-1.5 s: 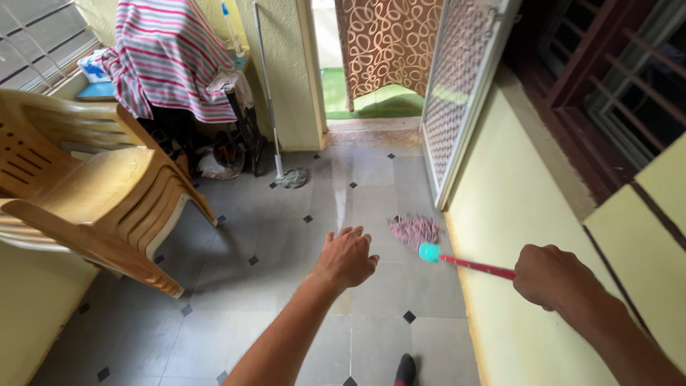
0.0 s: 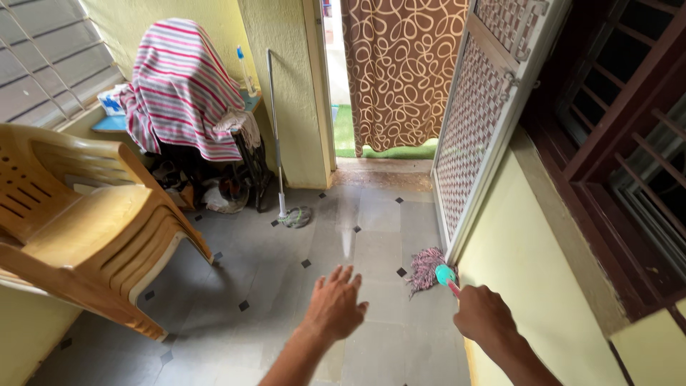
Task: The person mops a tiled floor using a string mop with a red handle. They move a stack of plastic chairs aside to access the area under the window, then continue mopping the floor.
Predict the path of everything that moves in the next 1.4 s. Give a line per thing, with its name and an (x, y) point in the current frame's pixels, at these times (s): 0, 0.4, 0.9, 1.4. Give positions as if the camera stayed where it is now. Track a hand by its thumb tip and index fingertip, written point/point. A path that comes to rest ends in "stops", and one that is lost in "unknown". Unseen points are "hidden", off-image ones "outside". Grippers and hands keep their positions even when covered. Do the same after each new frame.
string mop with red handle: (444, 274) (449, 274) (432, 308) (431, 293)
left hand: (364, 304)/(356, 274) (377, 298)/(368, 270) (369, 336)/(360, 303) (341, 350)/(335, 317)
right hand: (469, 314)/(471, 312) (472, 304)/(478, 299) (460, 379)/(463, 372) (450, 353)/(456, 352)

